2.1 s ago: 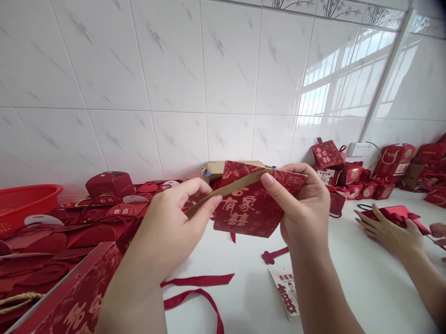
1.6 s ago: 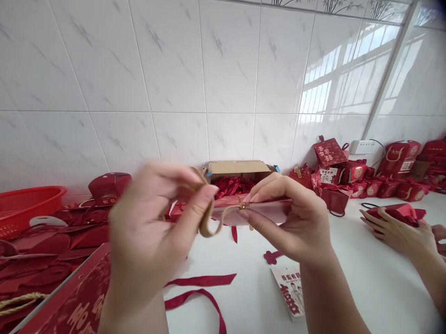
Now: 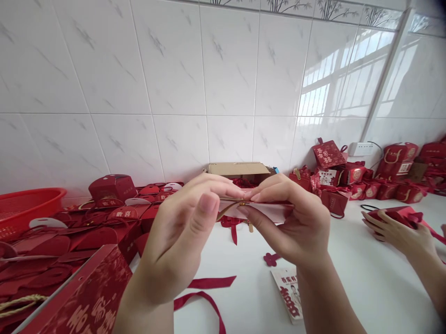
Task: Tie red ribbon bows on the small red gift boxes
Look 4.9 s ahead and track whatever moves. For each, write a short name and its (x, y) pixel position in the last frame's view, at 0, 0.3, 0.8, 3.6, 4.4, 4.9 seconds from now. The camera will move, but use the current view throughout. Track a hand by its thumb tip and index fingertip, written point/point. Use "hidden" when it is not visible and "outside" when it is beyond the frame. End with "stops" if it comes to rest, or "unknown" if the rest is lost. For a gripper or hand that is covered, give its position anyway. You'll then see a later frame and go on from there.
red floral gift pouch with tan handle: (247, 208) (250, 209) (247, 210) (340, 229) stops
tan strap handle: (226, 206) (226, 209) (222, 210) (331, 198) stops
left hand: (215, 189)/(250, 198) (210, 192)/(227, 179) (227, 210)/(229, 184) (216, 187)/(204, 166) (214, 187)/(204, 166) (240, 199)/(246, 195)
right hand: (245, 209)/(254, 210) (244, 211)/(257, 213) (244, 214)/(265, 217) (281, 208)/(281, 205) unknown

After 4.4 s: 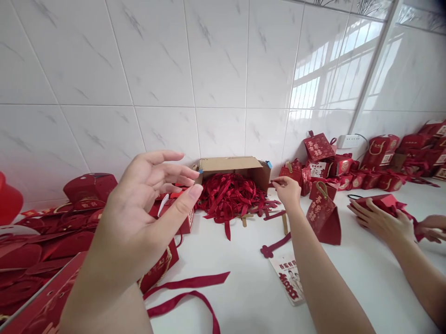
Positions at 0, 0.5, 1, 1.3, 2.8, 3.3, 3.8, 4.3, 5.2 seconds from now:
red floral gift pouch: (52, 301) (52, 301) (52, 301) (52, 301) hidden (100, 288) (118, 306) (185, 260) (219, 240)
dark red strap handle: hidden (227, 198) (237, 220) (236, 225) (216, 247) (236, 254) (206, 298) (206, 244) (224, 205)
left hand: (198, 185)/(186, 162) (229, 197)/(235, 192) (237, 215)/(258, 215) (231, 209)/(244, 217) unknown

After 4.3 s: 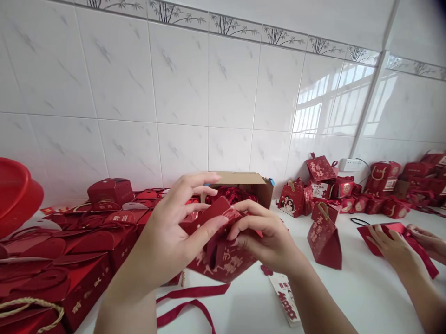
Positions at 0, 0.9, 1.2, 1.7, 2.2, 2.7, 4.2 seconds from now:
red floral gift pouch: (217, 243) (242, 230) (246, 225) (259, 225) (269, 213) (248, 218) (260, 223)
dark red strap handle: (222, 243) (238, 212) (236, 214) (253, 232) (247, 215) (230, 199) (247, 234)
left hand: (220, 216)/(222, 184) (232, 191)/(234, 209) (244, 206)/(251, 215) (271, 246)/(270, 226) (233, 209)/(236, 207) (228, 202)/(229, 196) (248, 237)/(265, 231)
right hand: (232, 237)/(231, 244) (257, 215)/(261, 219) (256, 215)/(260, 218) (270, 222)/(288, 211) (280, 210)/(302, 208) (253, 227)/(264, 230) (265, 234)/(285, 242)

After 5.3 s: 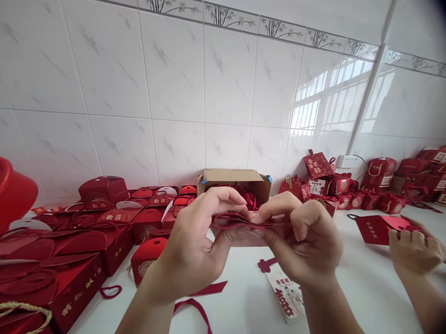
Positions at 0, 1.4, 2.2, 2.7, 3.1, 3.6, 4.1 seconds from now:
red floral gift pouch: (251, 227) (285, 209) (304, 209) stops
small red gift box with gold rope handles: (148, 260) (148, 260) (165, 257) (212, 264) (215, 257) (217, 258) (220, 252)
red satin ribbon: hidden hidden hidden hidden (239, 211) (243, 213) (259, 197)
left hand: (235, 224)/(245, 207) (223, 201)/(226, 191) (183, 240)/(174, 232) (230, 245)/(222, 237) (223, 227)/(214, 232) (218, 235)/(221, 233) (218, 226)/(217, 219)
right hand: (261, 227)/(299, 244) (287, 190)/(284, 189) (280, 195)/(277, 191) (234, 220)/(232, 218) (236, 201)/(236, 200) (241, 207)/(240, 200) (269, 189)/(262, 171)

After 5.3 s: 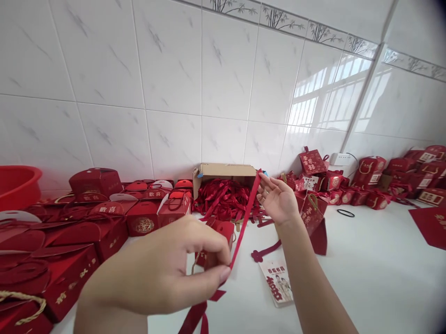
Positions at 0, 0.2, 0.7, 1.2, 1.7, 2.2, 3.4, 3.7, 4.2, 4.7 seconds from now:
small red gift box with gold rope handles: (220, 239) (220, 239) (220, 252) (219, 263) (223, 265) (225, 270) (227, 272) (232, 272) (237, 286) (238, 281)
red satin ribbon: (245, 223) (253, 252) (263, 308) (264, 327) (266, 326) outside outside outside (277, 326) (272, 314)
left hand: (226, 267)/(222, 286) (227, 256)/(243, 252) (212, 240)/(218, 235) (209, 256)/(219, 243) (215, 261)/(227, 246) (215, 265)/(227, 249) (224, 271)/(232, 263) (222, 269)/(230, 266) (232, 261)/(228, 246) (238, 260)/(232, 244)
right hand: (269, 179)/(263, 174) (266, 181)/(262, 179) (246, 229)/(245, 239) (239, 251)/(233, 258) (243, 255)/(236, 260) (240, 257)/(235, 256) (233, 260)/(234, 246) (233, 264)/(237, 251) (240, 257)/(243, 249) (240, 239)/(234, 235)

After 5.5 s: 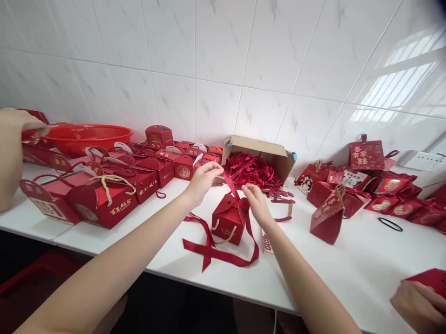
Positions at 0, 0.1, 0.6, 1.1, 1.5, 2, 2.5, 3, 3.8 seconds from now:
small red gift box with gold rope handles: (230, 220) (230, 220) (230, 214) (229, 216) (221, 220) (220, 221) (217, 219) (213, 218) (209, 213)
red satin ribbon: (247, 227) (243, 218) (242, 176) (237, 191) (227, 207) (223, 208) (227, 214) (222, 214) (184, 187)
left hand: (224, 169)/(223, 172) (224, 163)/(222, 167) (224, 200)/(221, 192) (211, 196)/(209, 185) (200, 199)/(199, 187) (199, 198)/(200, 188) (201, 192)/(206, 195) (202, 188)/(202, 200) (145, 176)/(146, 179)
right hand: (242, 186)/(240, 189) (243, 174)/(237, 181) (262, 151)/(261, 153) (246, 168)/(248, 165) (213, 189)/(219, 190) (210, 192)/(216, 194) (207, 197)/(209, 197) (203, 197)/(210, 197) (223, 202)/(226, 195)

